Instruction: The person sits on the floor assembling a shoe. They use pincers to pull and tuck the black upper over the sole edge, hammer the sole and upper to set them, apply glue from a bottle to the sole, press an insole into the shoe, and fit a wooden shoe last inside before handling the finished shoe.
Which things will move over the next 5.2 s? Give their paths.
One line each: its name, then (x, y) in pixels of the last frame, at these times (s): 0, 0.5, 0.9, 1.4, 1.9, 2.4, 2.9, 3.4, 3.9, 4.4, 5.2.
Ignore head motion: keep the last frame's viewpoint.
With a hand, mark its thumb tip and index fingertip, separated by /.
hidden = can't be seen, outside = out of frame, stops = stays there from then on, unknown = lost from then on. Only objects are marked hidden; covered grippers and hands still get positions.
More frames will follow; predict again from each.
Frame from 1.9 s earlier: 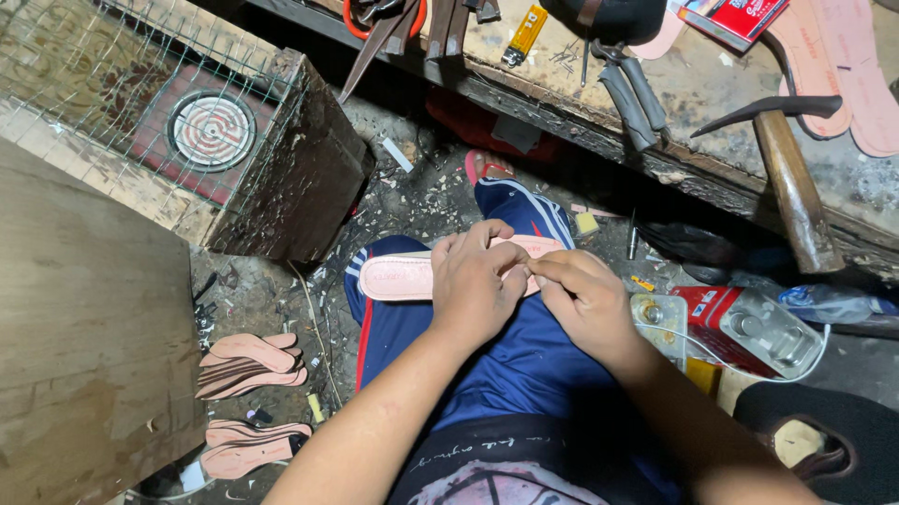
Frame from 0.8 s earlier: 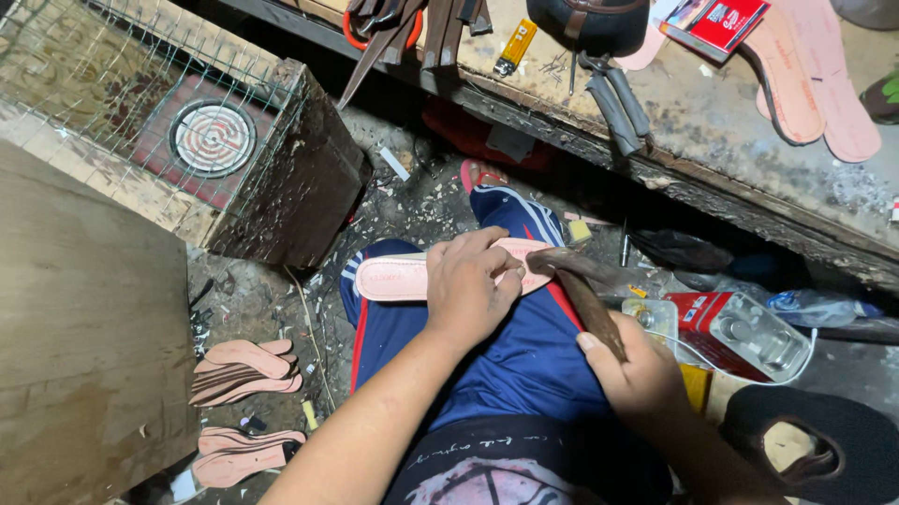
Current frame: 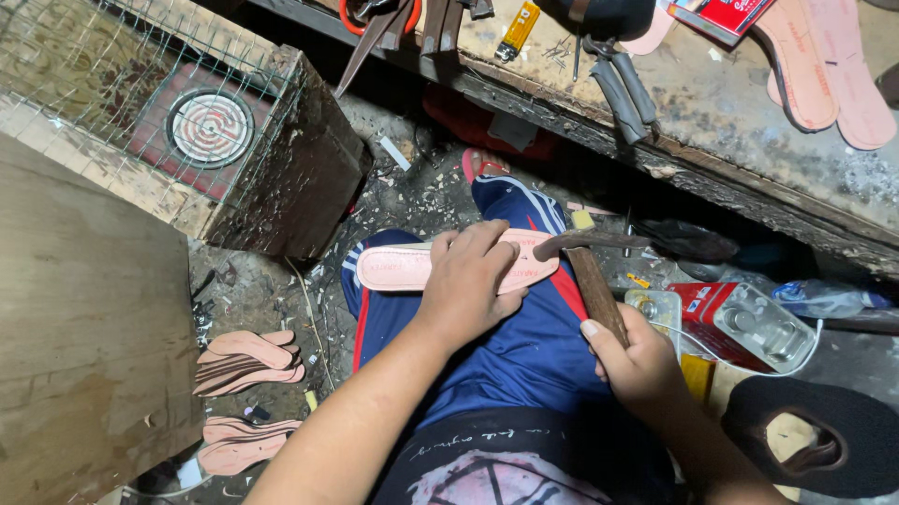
wooden-handled hammer: (594, 288) (592, 291) (602, 296) (789, 159) (791, 70) stops
wooden shoe last with pink insole: (455, 264) (455, 262) (456, 264) (456, 255) (432, 308) (455, 306) (459, 280) (458, 281) (457, 280) (472, 282) (472, 282)
black leather shoe upper: (601, 17) (601, 17) (601, 17) (601, 17) (601, 17) (601, 17) (601, 17) outside outside outside (740, 70)
left hand: (522, 298)/(515, 253) (518, 294)/(506, 252) (518, 290)/(503, 253) (515, 291)/(516, 211) (372, 275)/(457, 244) (418, 281)/(437, 240) (390, 314)/(374, 280) (397, 305)/(377, 279) (396, 303)/(373, 273) (499, 94)/(510, 102) outside
right hand: (590, 330)/(590, 324) (586, 333)/(587, 329) (573, 330)/(584, 333) (766, 219)/(814, 190) (613, 234)/(621, 199) (459, 245)/(458, 222) (541, 254)/(544, 253) (584, 34)/outside outside (619, 92)/(640, 66) (643, 226)/(676, 214)

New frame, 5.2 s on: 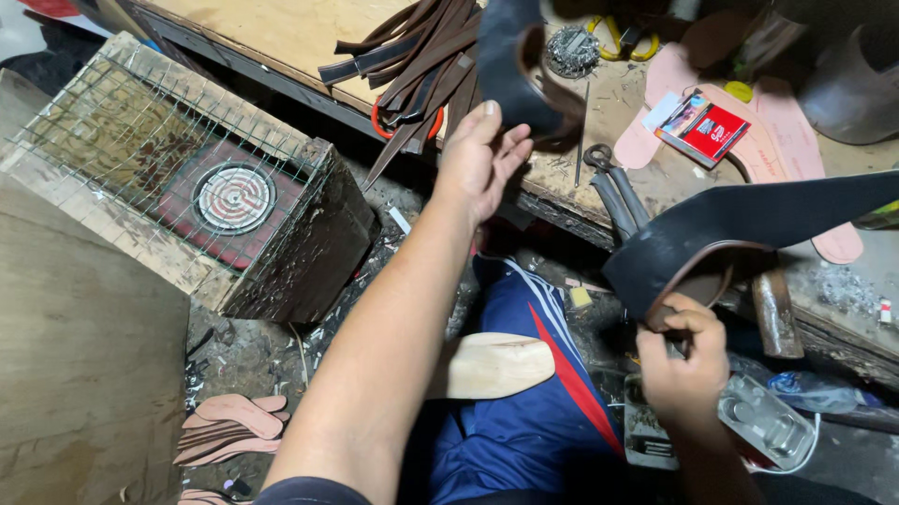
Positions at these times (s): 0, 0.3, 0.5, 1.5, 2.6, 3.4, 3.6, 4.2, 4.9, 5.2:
wooden shoe last with pink insole: (480, 366) (480, 366) (480, 366) (478, 363) (490, 368) (491, 373) (490, 373) (479, 366) (448, 375) (407, 391)
black leather shoe upper: (723, 231) (655, 200) (504, 222) (156, 259) (190, 220) (179, 195) (180, 191) (191, 220) (189, 316) (424, 393)
black leather shoe upper: (523, 73) (508, 86) stops
left hand: (494, 104)/(505, 105) (535, 262)/(510, 225) (502, 334)/(470, 271) (127, 275)/(152, 279) (159, 243)/(184, 242) (167, 233)/(193, 229) (165, 230)/(193, 226) (155, 237)/(187, 235) (168, 409)/(181, 372) (348, 427)/(360, 381)
right hand: (642, 325)/(672, 318) (589, 319)/(612, 309) (515, 371)/(515, 342) (546, 359)/(575, 343) (553, 352)/(582, 343) (556, 345)/(581, 333) (557, 345)/(582, 332) (556, 350)/(580, 338) (554, 356)/(558, 330) (549, 352)/(539, 337)

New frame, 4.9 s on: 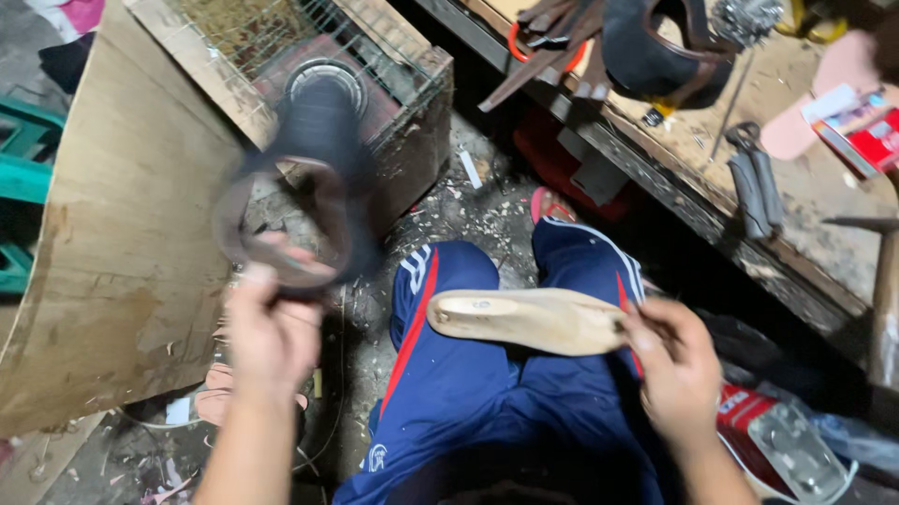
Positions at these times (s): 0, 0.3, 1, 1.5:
wooden shoe last with pink insole: (528, 320) (496, 322) (512, 319) (517, 326)
black leather shoe upper: (306, 189) (539, 313) (546, 320) (546, 328)
left hand: (264, 275)/(277, 245) (436, 338)/(448, 300) (424, 295)/(412, 277) (427, 308)/(417, 292)
right hand: (639, 331)/(647, 307) (647, 323)/(636, 307) (649, 311)/(648, 315) (633, 330)/(634, 333)

